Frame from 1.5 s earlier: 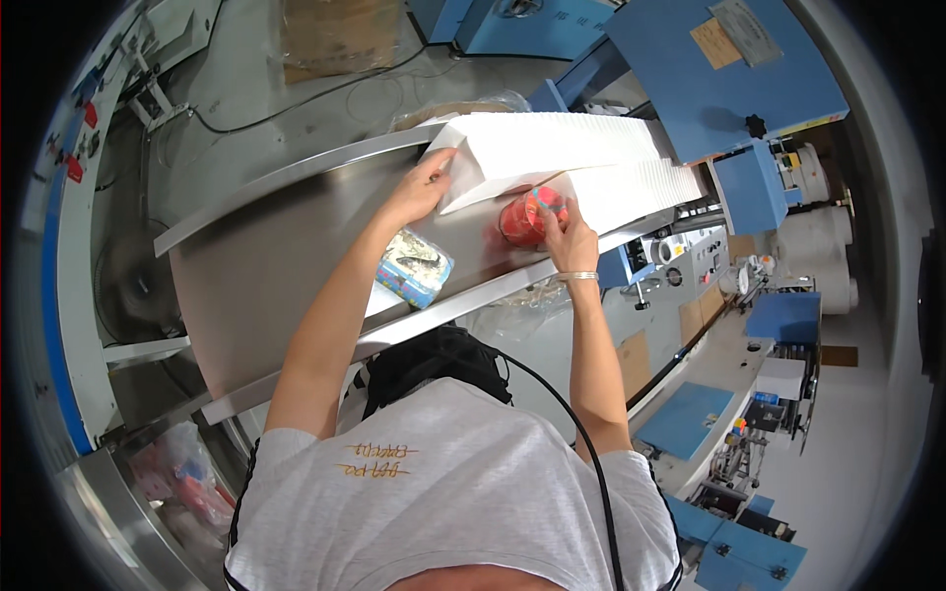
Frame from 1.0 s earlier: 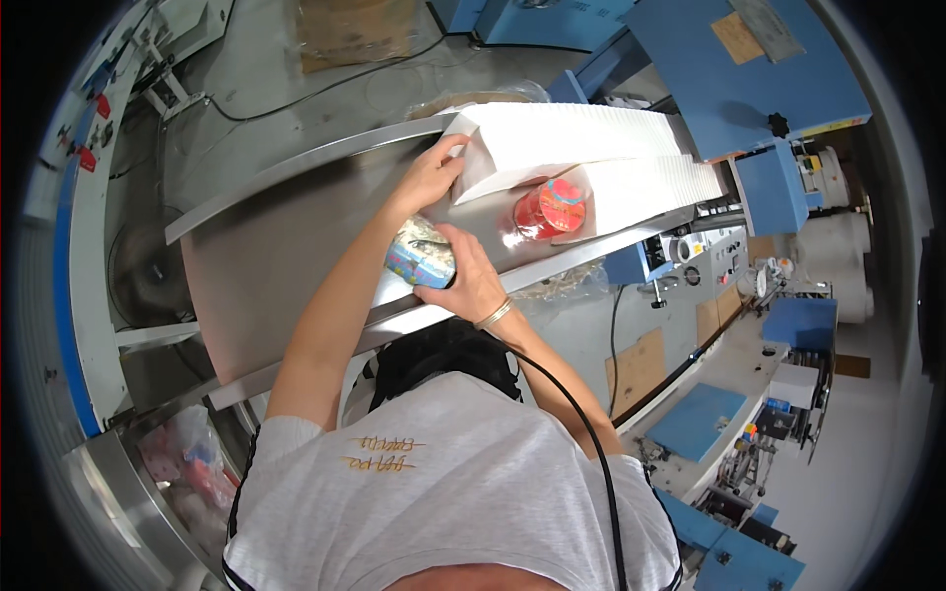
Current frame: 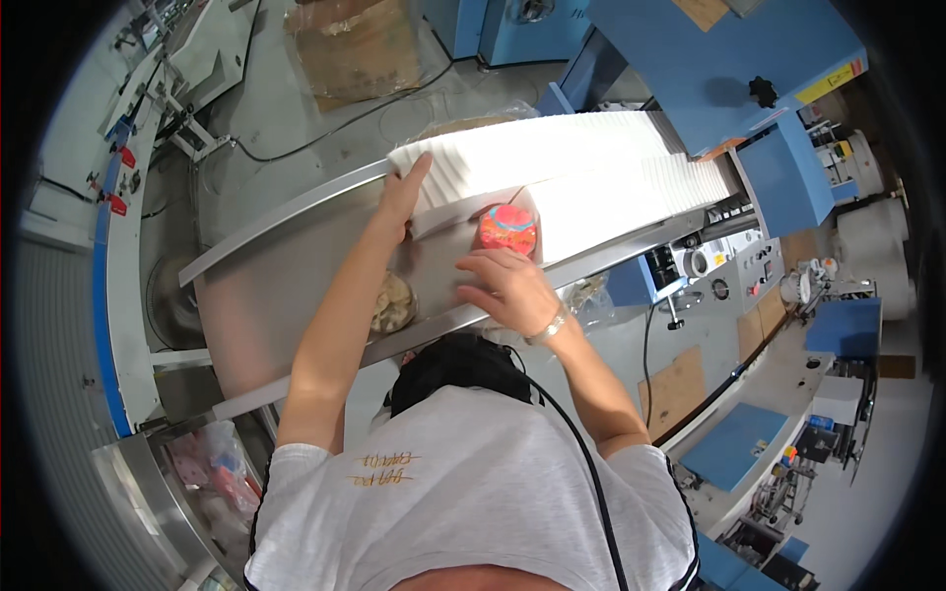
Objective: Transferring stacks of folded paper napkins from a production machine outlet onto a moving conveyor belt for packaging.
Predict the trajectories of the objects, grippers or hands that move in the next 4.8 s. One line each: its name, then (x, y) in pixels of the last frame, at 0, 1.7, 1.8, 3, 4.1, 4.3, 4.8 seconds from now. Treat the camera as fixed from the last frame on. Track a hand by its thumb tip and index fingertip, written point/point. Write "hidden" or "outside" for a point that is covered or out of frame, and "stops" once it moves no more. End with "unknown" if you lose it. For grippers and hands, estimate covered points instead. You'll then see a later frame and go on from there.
long row of folded white napkins: (517, 157) (511, 161) (509, 161) (464, 172) (349, 234) stops
blue and yellow patterned can: (389, 303) (389, 303) (389, 303) (389, 303) (389, 303) (390, 293) (566, 128)
left hand: (425, 158)/(416, 166) (435, 171)/(390, 172) (434, 170)/(390, 172) (389, 181)/(366, 179) (254, 261)/(246, 242) (253, 260)/(244, 241) (240, 268)/(235, 252)
right hand: (467, 290)/(465, 262) (622, 123)/(622, 121) (620, 123)/(621, 122) (554, 134)/(570, 142) (377, 312)/(424, 268) (381, 317)/(404, 269) (550, 144)/(593, 113)

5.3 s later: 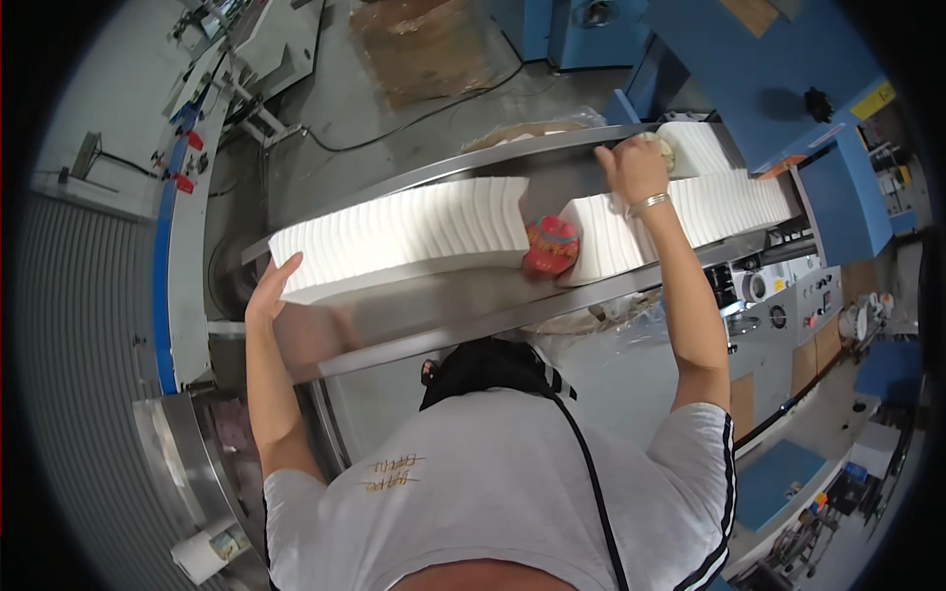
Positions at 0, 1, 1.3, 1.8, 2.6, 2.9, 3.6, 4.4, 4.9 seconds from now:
long row of folded white napkins: (402, 233) (364, 268) (373, 270) (358, 285) (191, 428) (199, 471) (203, 484) (186, 484) (184, 480)
blue and yellow patterned can: (655, 154) (592, 172) (592, 172) (592, 172) hidden hidden hidden hidden hidden
small stack of white napkins: hidden hidden hidden hidden hidden hidden hidden (154, 427) (174, 372)
left hand: (296, 256)/(296, 245) (279, 278)/(280, 261) (267, 269)/(290, 266) (298, 295)/(311, 280) (193, 477)/(195, 466) (197, 510)/(215, 505) (185, 487)/(180, 500) (186, 434)/(175, 431) (187, 443)/(176, 445)
right hand: (600, 154)/(620, 150) (472, 231)/(494, 231) (510, 229)/(497, 239) (434, 289)/(452, 262) (195, 375)/(193, 350) (183, 424)/(183, 419) (179, 426)/(184, 421) (181, 415)/(176, 421) (172, 364)/(181, 357)

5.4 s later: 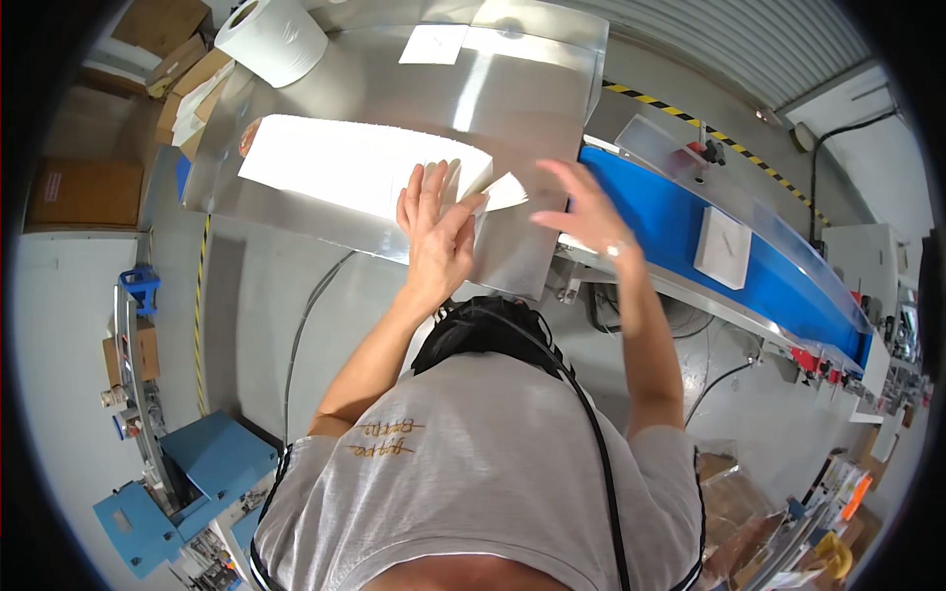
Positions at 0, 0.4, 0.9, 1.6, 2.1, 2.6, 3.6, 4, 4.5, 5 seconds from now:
long row of folded white napkins: (362, 165) (365, 166) (361, 156) (350, 159) (350, 159) (344, 161) (338, 157) (335, 152) (332, 153) (326, 156)
small stack of white napkins: (503, 192) (607, 195) (803, 310) (803, 310) (803, 310) (803, 310) hidden hidden hidden hidden
small stack of white napkins: hidden hidden (497, 189) (715, 236) (715, 236) (715, 236) (715, 236) hidden hidden hidden
small stack of white napkins: hidden hidden hidden (362, 190) (642, 203) (796, 308) (796, 308) (796, 308) (796, 308) hidden
small stack of white napkins: hidden hidden hidden hidden hidden (471, 178) (787, 296) stops
small stack of white napkins: hidden hidden hidden hidden hidden hidden (620, 196) (737, 270) stops
small stack of white napkins: hidden hidden hidden hidden hidden hidden hidden (338, 163) (638, 196) (697, 233)
left hand: (467, 221)/(482, 198) (453, 211)/(454, 180) (460, 215)/(470, 185) (449, 216)/(459, 190) (436, 209)/(441, 180) (424, 202)/(420, 170) (416, 201)/(417, 170) (420, 204)/(425, 172) (401, 200)/(407, 171) (396, 192)/(389, 159)
right hand: (547, 214)/(551, 168) (634, 177)/(638, 186) (508, 206)/(506, 166) (503, 204)/(500, 161) (655, 196)/(676, 195) (554, 176)/(559, 168) (655, 198)/(677, 197) (471, 190)/(467, 152) (644, 192)/(682, 186) (516, 166)/(526, 153)

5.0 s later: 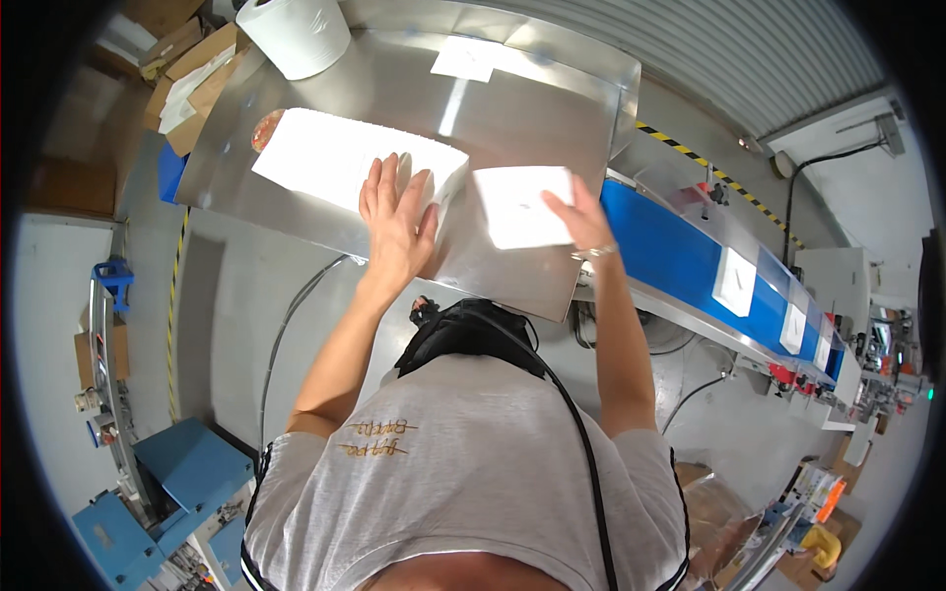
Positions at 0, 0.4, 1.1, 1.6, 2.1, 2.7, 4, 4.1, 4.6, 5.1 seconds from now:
long row of folded white napkins: (361, 163) (352, 156) (354, 156) (347, 156) (340, 153) (342, 156) (343, 157) (343, 158) (331, 150) (330, 150)
small stack of white napkins: (525, 207) (780, 318) (780, 318) (780, 318) (780, 318) (780, 318) hidden hidden hidden hidden
small stack of white napkins: hidden hidden (640, 223) (740, 283) (740, 283) (740, 283) hidden hidden hidden hidden
small stack of white napkins: hidden hidden hidden (456, 193) (810, 342) (810, 342) (810, 342) (810, 342) hidden hidden
small stack of white napkins: hidden hidden hidden hidden (408, 163) (594, 213) (777, 317) stops
small stack of white napkins: hidden hidden hidden hidden hidden hidden (613, 221) (644, 232) (715, 270) (715, 270)
small stack of white napkins: hidden hidden hidden hidden hidden hidden hidden hidden (421, 171) (644, 225)
left hand: (432, 210)/(430, 174) (427, 214)/(442, 186) (418, 207)/(424, 179) (423, 209)/(419, 171) (407, 208)/(418, 183) (395, 200)/(395, 169) (377, 200)/(379, 163) (374, 201)/(381, 166) (384, 202)/(395, 175) (369, 195)/(375, 165)
right hand: (545, 193)/(551, 180) (624, 212)/(649, 191) (655, 222)/(678, 227) (488, 194)/(489, 169) (609, 210)/(630, 191) (616, 207)/(622, 210) (639, 213)/(641, 215) (665, 222)/(676, 226) (432, 185)/(431, 146) (649, 231)/(677, 219)

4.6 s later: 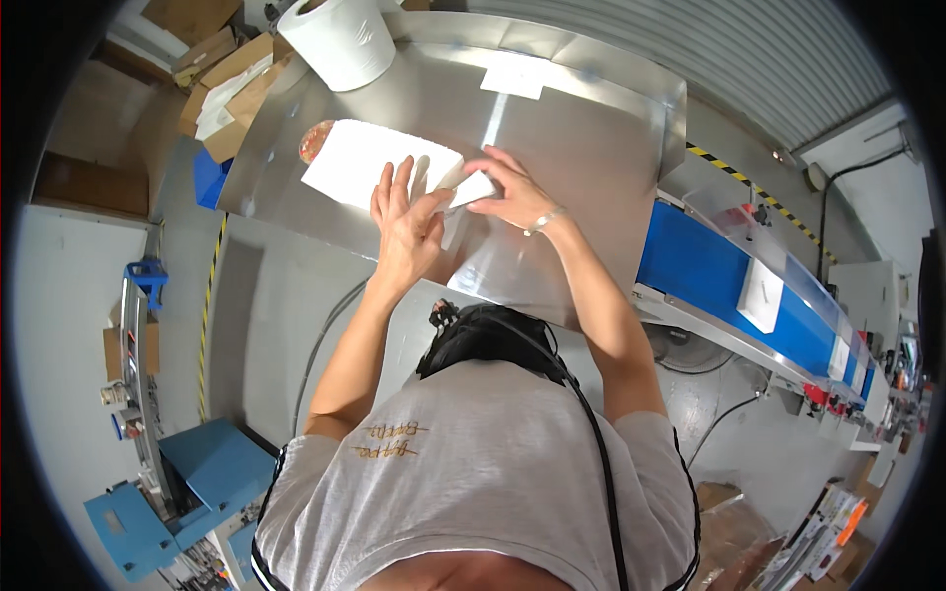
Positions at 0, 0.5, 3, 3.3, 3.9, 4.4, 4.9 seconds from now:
long row of folded white napkins: (380, 167) (378, 167) (367, 164) (367, 163) (361, 162) stops
small stack of white napkins: (470, 189) (684, 241) hidden hidden hidden hidden hidden
small stack of white napkins: hidden hidden (486, 166) (666, 228) (775, 283) stops
small stack of white napkins: hidden hidden hidden hidden (462, 196) (711, 259) (711, 259)
small stack of white napkins: hidden hidden hidden hidden hidden (396, 165) (463, 187)
left hand: (434, 220)/(446, 193) (419, 213)/(425, 183) (386, 199)/(386, 166) (386, 199)/(392, 171) (383, 194)/(377, 159) (379, 192)/(387, 173) (373, 189)/(364, 156)
right hand: (481, 204)/(478, 164) (689, 247)/(715, 234) (555, 199)/(560, 191) (681, 229)/(705, 234) (489, 190)/(498, 180) (637, 216)/(662, 198) (490, 181)/(496, 174)

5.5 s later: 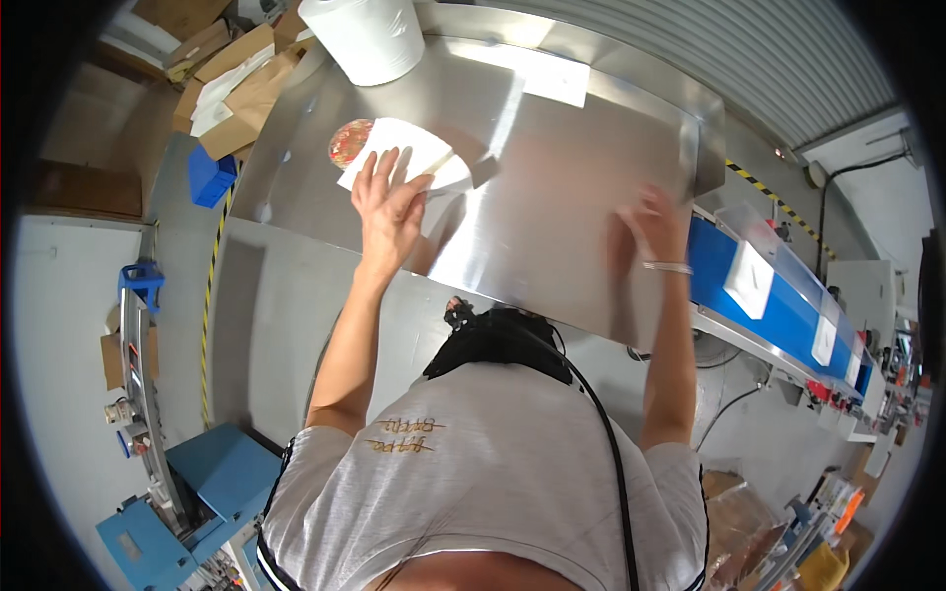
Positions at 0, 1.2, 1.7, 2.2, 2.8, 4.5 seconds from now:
long row of folded white napkins: (396, 155) (586, 250) (598, 240) (598, 236) (597, 224) (581, 213)
small stack of white napkins: (448, 173) (865, 371) (865, 371) (865, 371) hidden hidden
small stack of white napkins: hidden (748, 276) (816, 331) (816, 331) (816, 331) hidden
small stack of white napkins: hidden hidden (700, 305) (736, 275) (812, 331) hidden
small stack of white napkins: hidden hidden hidden hidden (600, 259) (856, 371)
left hand: (418, 199)/(428, 179) (565, 280)/(567, 235) (586, 292)/(607, 274) (581, 273)/(597, 247) (579, 274)/(601, 255) (556, 240)/(572, 208)
right hand: (630, 213)/(643, 194) (751, 267)/(756, 271) (634, 291)/(648, 255) (733, 268)/(746, 264) (620, 270)/(623, 240) (726, 264)/(730, 259)

